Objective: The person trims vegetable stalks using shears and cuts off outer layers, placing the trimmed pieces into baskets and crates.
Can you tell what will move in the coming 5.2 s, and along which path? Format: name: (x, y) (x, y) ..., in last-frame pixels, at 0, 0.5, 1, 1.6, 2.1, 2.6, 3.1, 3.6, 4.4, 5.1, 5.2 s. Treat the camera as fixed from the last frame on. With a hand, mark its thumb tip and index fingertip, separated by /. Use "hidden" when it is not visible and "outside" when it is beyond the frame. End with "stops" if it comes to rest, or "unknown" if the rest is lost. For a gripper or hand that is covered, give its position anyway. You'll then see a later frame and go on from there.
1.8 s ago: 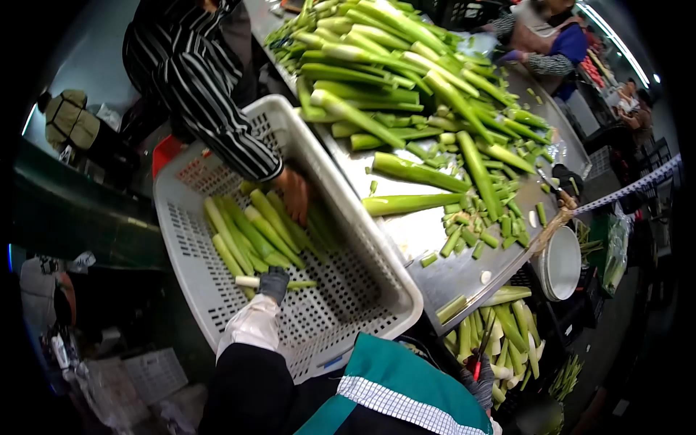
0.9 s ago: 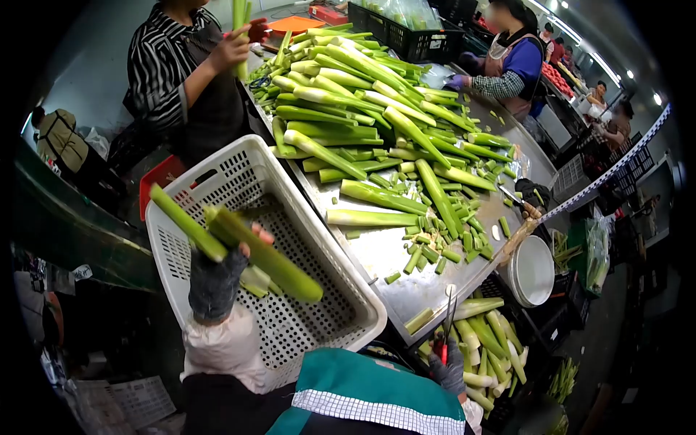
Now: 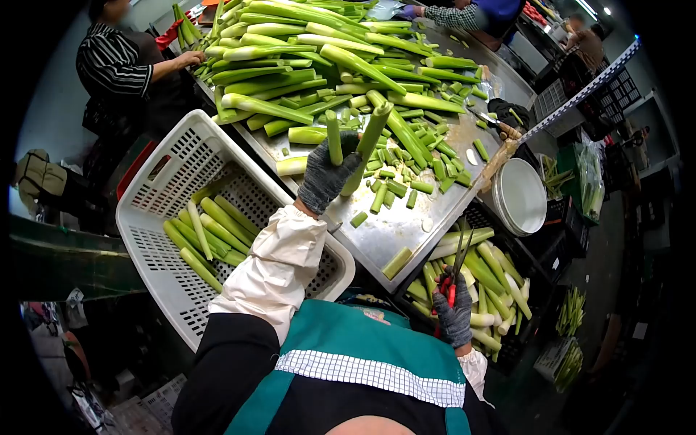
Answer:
red-handled shears: (454, 278) (396, 179) (370, 177) (425, 198) (429, 219) (421, 205) (421, 198) (413, 181) (455, 232) (446, 239) (444, 240)
thin green stalk with white base: (334, 144) (327, 146) (336, 159) (340, 145) (341, 149) (356, 167) (354, 175) (352, 168) (275, 44) (196, 184) (199, 219)
thick green stalk: (365, 148) (359, 149) (357, 139) (353, 124) (352, 125) (375, 149) (369, 157) (363, 151) (283, 30) hidden hidden
left hand: (360, 157)/(355, 137) (354, 158)/(350, 136) (360, 176)/(353, 154) (355, 163)/(344, 149) (354, 165)/(344, 146) (358, 161)/(363, 134) (354, 172)/(362, 142) (351, 165)/(361, 138) (294, 26)/(306, 17) (195, 186)/(200, 178) (194, 222)/(203, 214)
right hand: (437, 292)/(447, 268) (381, 195)/(386, 166) (356, 187)/(362, 161) (412, 217)/(427, 184) (415, 238)/(435, 204) (411, 234)/(434, 195) (412, 225)/(432, 191) (407, 202)/(418, 180) (444, 246)/(446, 228) (433, 252)/(437, 234) (431, 254)/(435, 233)

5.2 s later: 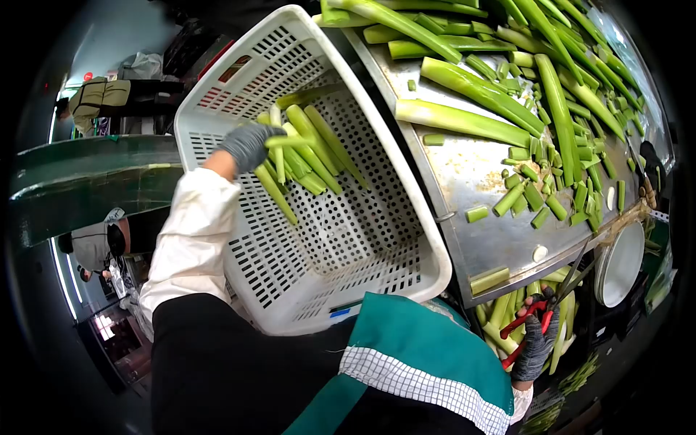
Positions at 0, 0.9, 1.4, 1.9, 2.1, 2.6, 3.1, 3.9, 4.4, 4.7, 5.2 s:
red-handled shears: (549, 304) (517, 344) (520, 342) (519, 349) (516, 348) (517, 342) (565, 290) (573, 236) (545, 294) (544, 310) (528, 305)
thin green stalk with white base: (274, 142) (230, 129) (495, 117) (502, 121) (483, 129) (489, 132) (531, 183) (510, 163) outside outside (256, 137)
slender green stalk: hidden (249, 145) (515, 145) (518, 118) (507, 109) (504, 114) (558, 170) (523, 151) outside outside hidden
left hand: (266, 146)/(281, 138) (253, 149)/(255, 136) (523, 181)/(528, 150) (515, 159)/(511, 135) (495, 158)/(497, 130) (508, 171)/(504, 141) (522, 189)/(535, 159) (510, 165)/(524, 138) outside outside (256, 138)/(263, 125)
right hand: (530, 314)/(545, 286) (493, 351)/(514, 329) (492, 353)/(516, 330) (496, 352)/(518, 334) (496, 351)/(516, 332) (497, 349)/(517, 329) (539, 315)/(581, 288) (554, 254)/(576, 232) (528, 300)/(540, 284) (527, 318)/(540, 299) (506, 317)/(522, 291)

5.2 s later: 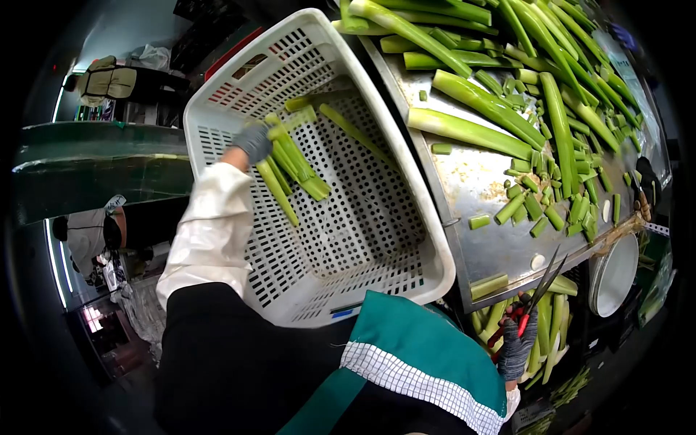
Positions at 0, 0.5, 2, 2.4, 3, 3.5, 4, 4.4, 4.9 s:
red-handled shears: (526, 309) (506, 340) (535, 266) (520, 205) (580, 246) (587, 266) (590, 263) (567, 271) (554, 226)
thin green stalk with white base: (266, 135) (282, 163) (510, 141) (501, 153) (516, 176) (529, 200) (530, 186) (497, 164) (511, 174)
broad green stalk: hidden hidden (516, 153) (516, 143) (533, 163) (534, 194) (524, 185) (512, 137) (523, 147)
left hand: (267, 136)/(274, 124) (289, 161)/(289, 160) (526, 175)/(524, 148) (511, 179)/(515, 162) (521, 196)/(530, 172) (522, 227)/(541, 210) (521, 211)/(537, 196) (530, 132)/(529, 121) (542, 153)/(539, 142)
right hand: (505, 320)/(521, 296) (489, 348)/(503, 327) (512, 284)/(530, 250) (502, 218)/(523, 189) (568, 275)/(598, 233) (577, 287)/(601, 248) (580, 276)/(600, 250) (551, 270)/(561, 257) (527, 241)/(560, 226)

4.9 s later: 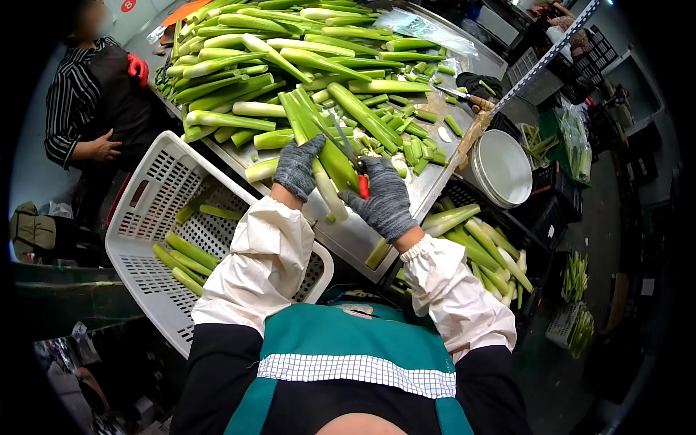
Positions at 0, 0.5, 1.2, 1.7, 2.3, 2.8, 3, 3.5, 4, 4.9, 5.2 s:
red-handled shears: (358, 167) (414, 169) (476, 246) (501, 322) (492, 343) (493, 314) (489, 302) (484, 274) (448, 214) (406, 271) (402, 277)
thin green stalk with white base: (313, 163) (297, 163) (439, 105) (543, 148) (540, 152) (501, 102) (410, 55) (235, 39) (139, 183) (185, 258) (195, 251)
broad green stalk: (324, 144) (315, 147) (456, 117) (533, 155) (530, 166) (518, 132) (415, 82) (271, 68) stops
left hand: (321, 135)/(321, 131) (298, 130)/(307, 127) (447, 125)/(449, 113) (537, 155)/(534, 151) (532, 161)/(529, 158) (513, 113)/(510, 111) (441, 54)/(439, 46) (259, 30)/(259, 32) (152, 200)/(148, 199) (197, 255)/(199, 254) (197, 253)/(198, 254)
right hand: (346, 191)/(363, 164) (398, 176)/(406, 165) (461, 249)/(468, 237) (490, 319)/(495, 317) (483, 339)/(489, 337) (495, 303)/(497, 301) (479, 303)/(474, 302) (473, 278)/(477, 272) (438, 229)/(437, 208) (395, 282)/(401, 259) (393, 286)/(401, 265)

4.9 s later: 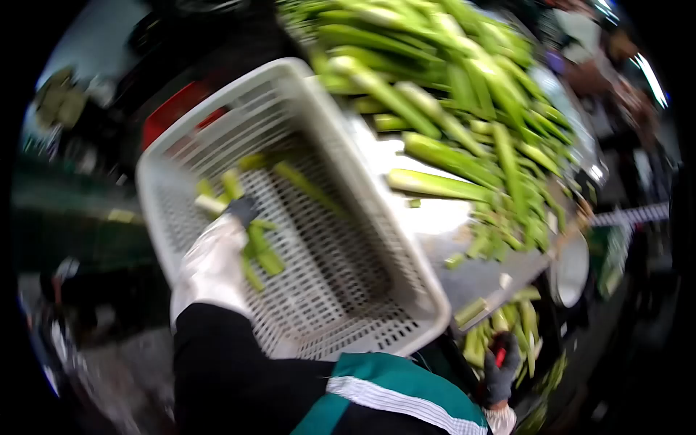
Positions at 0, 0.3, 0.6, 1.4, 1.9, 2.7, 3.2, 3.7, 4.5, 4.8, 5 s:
red-handled shears: (501, 348) (497, 353) (501, 344) (518, 364) (515, 308) (520, 255) (547, 255) (574, 269) (566, 261) (572, 275) (561, 300)
thin green stalk with white base: (233, 213) (250, 212) (245, 169) (504, 205) (448, 188) (470, 200) (477, 203) (505, 254) (518, 242) (541, 185) (550, 121)
wide green stalk: hidden (257, 243) (267, 176) (521, 210) (470, 191) (488, 199) (493, 207) (526, 258) (526, 254) (545, 196) (541, 122)
left hand: (249, 216)/(252, 216) (252, 215)/(251, 216) (243, 163)/(252, 158) (508, 226)/(509, 208) (467, 204)/(450, 166) (485, 220)/(483, 200) (488, 227)/(488, 201) (505, 275)/(520, 252) (511, 264)/(526, 244) (540, 209)/(546, 188) (540, 129)/(542, 115)
right hand: (489, 354)/(501, 336) (487, 358)/(501, 342) (491, 357)/(504, 342) (501, 369)/(515, 358) (505, 318)/(518, 295) (508, 263)/(518, 235) (545, 276)/(558, 246) (573, 274)/(581, 249) (569, 270)/(575, 250) (565, 284)/(575, 264) (554, 308)/(563, 289)

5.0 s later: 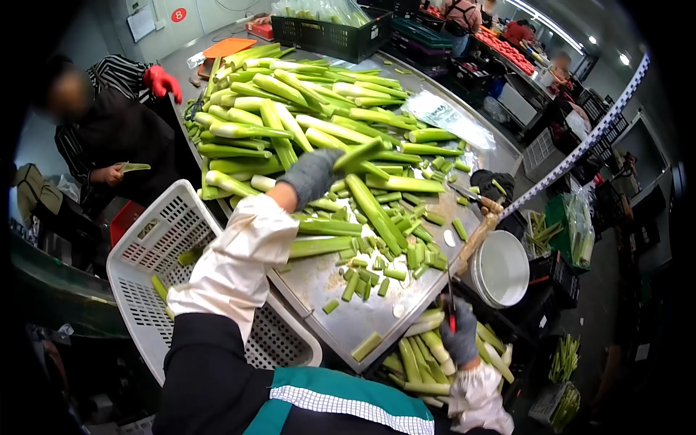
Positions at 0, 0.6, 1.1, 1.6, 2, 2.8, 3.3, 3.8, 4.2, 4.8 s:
red-handled shears: (451, 311) (461, 343) (432, 350) (403, 388) (388, 393) (394, 391) (400, 367) (336, 264) (348, 261) (352, 284)
thin green stalk with white base: (350, 159) (282, 102) (161, 206) (190, 320) (195, 325) (164, 266) (280, 239) (295, 255) (282, 241) (292, 264)
wide green stalk: (339, 165) (288, 97) hidden hidden hidden hidden hidden hidden hidden hidden
large pale-green stalk: hidden hidden hidden hidden hidden (212, 263) (312, 249) (313, 241) (297, 228) (303, 241)
left hand: (338, 173)/(341, 158) (291, 104)/(305, 90) (170, 215)/(177, 209) (211, 321)/(214, 320) (221, 312)/(225, 308) (191, 270)/(177, 249) (305, 254)/(294, 236) (312, 267)/(309, 250) (305, 250)/(303, 241) (300, 249)/(302, 240)
right hand: (447, 321)/(447, 300) (448, 351)/(454, 333) (415, 357)/(423, 338) (393, 389)/(402, 367) (384, 404)/(392, 384) (390, 398)/(396, 381) (395, 376)/(403, 356) (325, 278)/(334, 247) (335, 275)/(344, 250) (336, 301)/(357, 276)

